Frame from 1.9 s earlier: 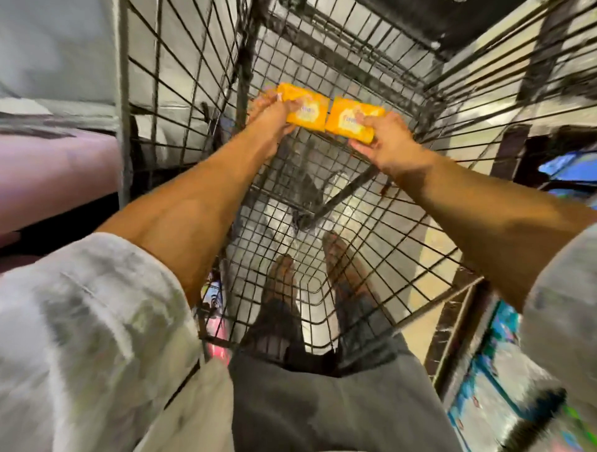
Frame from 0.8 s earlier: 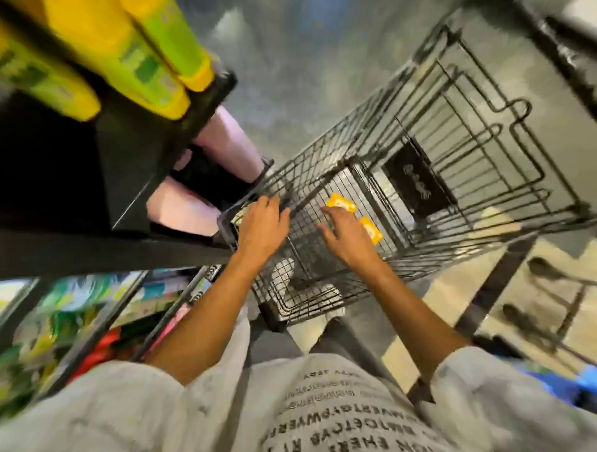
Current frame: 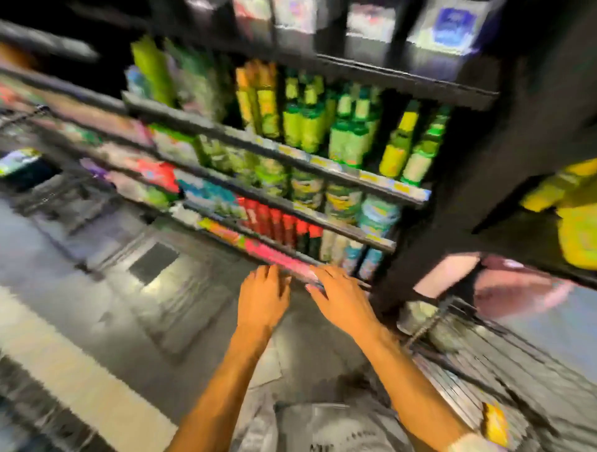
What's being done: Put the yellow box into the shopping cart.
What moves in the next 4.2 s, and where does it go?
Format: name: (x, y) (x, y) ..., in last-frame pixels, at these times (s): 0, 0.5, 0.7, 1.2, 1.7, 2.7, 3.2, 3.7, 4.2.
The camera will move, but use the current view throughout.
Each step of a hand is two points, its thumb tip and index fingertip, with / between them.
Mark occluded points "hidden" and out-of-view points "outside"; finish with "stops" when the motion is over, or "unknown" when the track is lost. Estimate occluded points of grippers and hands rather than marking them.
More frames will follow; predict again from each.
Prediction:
left hand: (286, 285)/(276, 281) (123, 316)/(115, 313) (98, 281)/(92, 280) (73, 205)/(73, 206) (83, 127)/(91, 131) outside outside outside outside
right hand: (308, 284)/(313, 270) (161, 292)/(166, 270) (142, 270)/(149, 253) (109, 190)/(122, 184) (116, 104)/(131, 101) (153, 14)/(178, 4) (154, 13)/(178, 8) (156, 15)/(179, 7) outside

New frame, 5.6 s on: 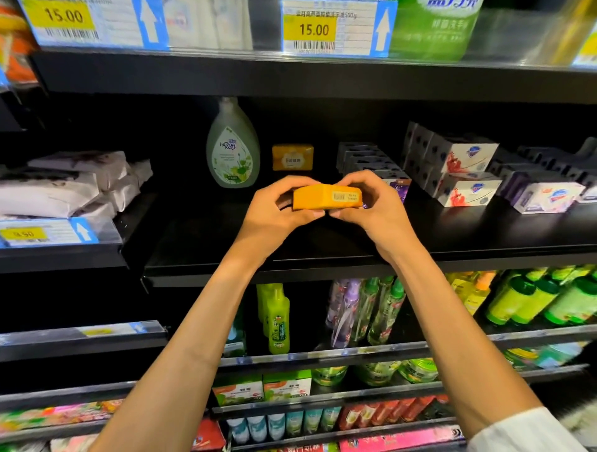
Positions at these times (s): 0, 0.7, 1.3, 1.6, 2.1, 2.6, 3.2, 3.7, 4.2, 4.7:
yellow soap box: (327, 197) (330, 184) (374, 213) (398, 217) (400, 212) (404, 212) stops
yellow soap box: (293, 158) (293, 158) (293, 158) (293, 158) (293, 158) (293, 158) (297, 157) (303, 159) (312, 177) (313, 205)
left hand: (322, 211)/(318, 184) (317, 202)/(310, 176) (334, 238)/(322, 202) (328, 279)/(338, 244) (328, 275)/(338, 242) (300, 204)/(288, 182) (293, 166)/(272, 145) (295, 158)/(282, 144) (304, 185)/(297, 167) (303, 220)/(295, 197)
right hand: (332, 215)/(340, 189) (338, 200)/(349, 172) (380, 221)/(398, 201) (403, 222)/(422, 203) (401, 222)/(422, 189) (339, 267)/(340, 230) (341, 267)/(342, 234) (340, 268)/(342, 235) (340, 265)/(340, 233) (327, 227)/(340, 180)

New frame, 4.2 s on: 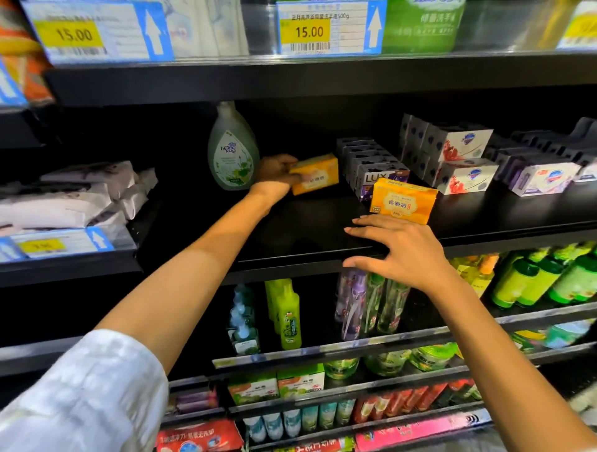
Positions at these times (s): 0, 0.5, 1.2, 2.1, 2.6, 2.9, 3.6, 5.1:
yellow soap box: (403, 201) (403, 201) (403, 201) (411, 201) (505, 274) outside outside outside
yellow soap box: (313, 174) (317, 202) (322, 202) (311, 207) (374, 218) (519, 322) outside outside
left hand: (306, 183)/(298, 165) (308, 216)/(299, 193) (314, 217)/(312, 192) (301, 199)/(300, 193) (359, 207)/(363, 196) (494, 322)/(493, 296) outside outside
right hand: (347, 257)/(345, 226) (332, 221)/(342, 174) (336, 223)/(338, 180) (404, 213)/(422, 191) (502, 282)/(522, 259) outside outside outside

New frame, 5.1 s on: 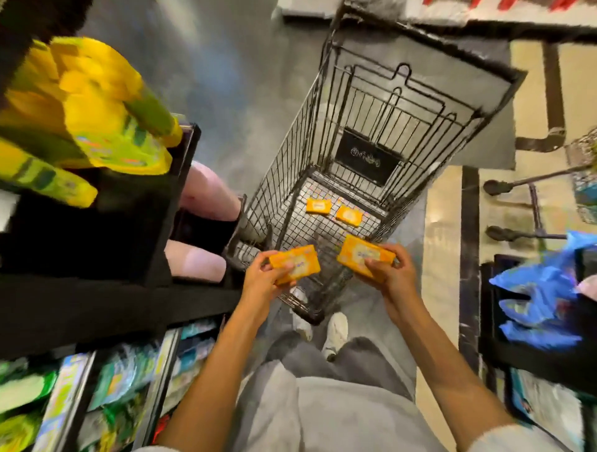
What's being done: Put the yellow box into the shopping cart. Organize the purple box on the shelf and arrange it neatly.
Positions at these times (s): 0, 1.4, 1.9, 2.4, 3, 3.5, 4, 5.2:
yellow soap box: (366, 257) (336, 225) (336, 234) (339, 231) (339, 231) (339, 231) hidden hidden
yellow soap box: (295, 264) (306, 226) (305, 227) (302, 225) (302, 225) (302, 225) hidden hidden
left hand: (292, 268)/(283, 257) (304, 224)/(298, 223) (302, 226)/(295, 224) (297, 221)/(292, 218) (264, 264)/(252, 269) outside outside unknown
right hand: (363, 262)/(374, 249) (333, 226)/(342, 220) (335, 235)/(341, 227) (335, 222)/(340, 212) (286, 255)/(275, 237) outside/(237, 430) outside unknown

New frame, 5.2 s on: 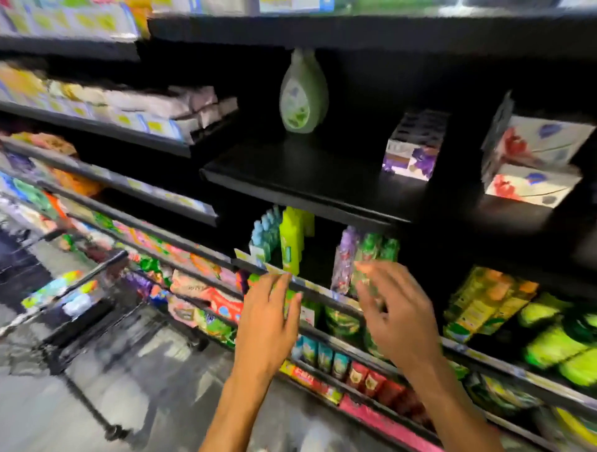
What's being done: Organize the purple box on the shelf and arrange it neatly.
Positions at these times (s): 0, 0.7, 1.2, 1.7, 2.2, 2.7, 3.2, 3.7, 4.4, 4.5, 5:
purple and white LUX soap box: (409, 159) (409, 159) (406, 158) (393, 152) (404, 157) (400, 155) (395, 158) (398, 162) (394, 160) (393, 162) (390, 156)
left hand: (297, 294)/(289, 276) (350, 186)/(349, 174) (394, 154)/(400, 131) (377, 151)/(377, 139) (380, 161)/(385, 144) (377, 162)/(382, 138) (374, 154)/(384, 143) (373, 171)/(386, 142) (372, 171)/(381, 140) (374, 170)/(383, 139) (375, 154)/(380, 142)
right hand: (364, 281)/(362, 266) (390, 226)/(415, 209) (387, 224)/(412, 209) (422, 150)/(440, 141) (409, 161)/(423, 150) (421, 149)/(417, 153) (407, 168)/(416, 152) (415, 162)/(420, 153) (403, 167)/(414, 154) (403, 171)/(416, 154) (402, 167)/(413, 151)

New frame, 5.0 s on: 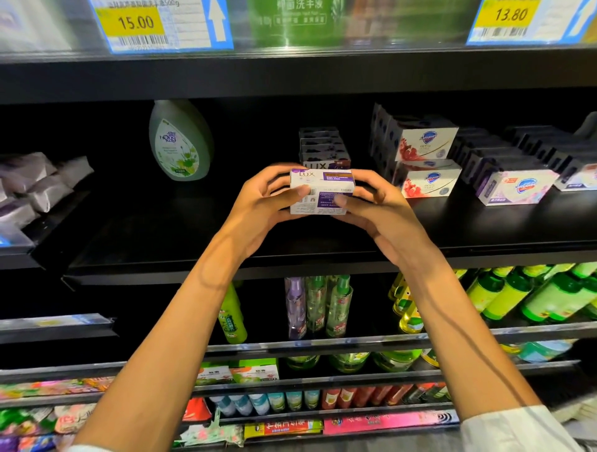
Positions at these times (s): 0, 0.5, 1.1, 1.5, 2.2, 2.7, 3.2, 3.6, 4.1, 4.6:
purple and white LUX soap box: (322, 191) (329, 190) (328, 195) (328, 196) (276, 203) (231, 185) (230, 174) stops
purple and white LUX soap box: (326, 165) (326, 165) (326, 165) (326, 165) (326, 165) (326, 165) (326, 165) (326, 165) (336, 177) (330, 191)
left hand: (307, 193)/(303, 177) (308, 195)/(310, 178) (308, 203)/(306, 175) (313, 202)/(309, 168) (266, 214)/(259, 186) (226, 201)/(213, 175) (226, 189)/(208, 162) (288, 186)/(279, 157) (312, 175)/(311, 156) (300, 185)/(295, 171)
right hand: (338, 200)/(339, 179) (347, 191)/(340, 183) (353, 178)/(343, 182) (344, 193)/(344, 178) (319, 216)/(323, 201) (303, 271)/(298, 225) (304, 269)/(298, 226) (338, 271)/(327, 224) (336, 267)/(328, 224) (346, 211)/(347, 184)

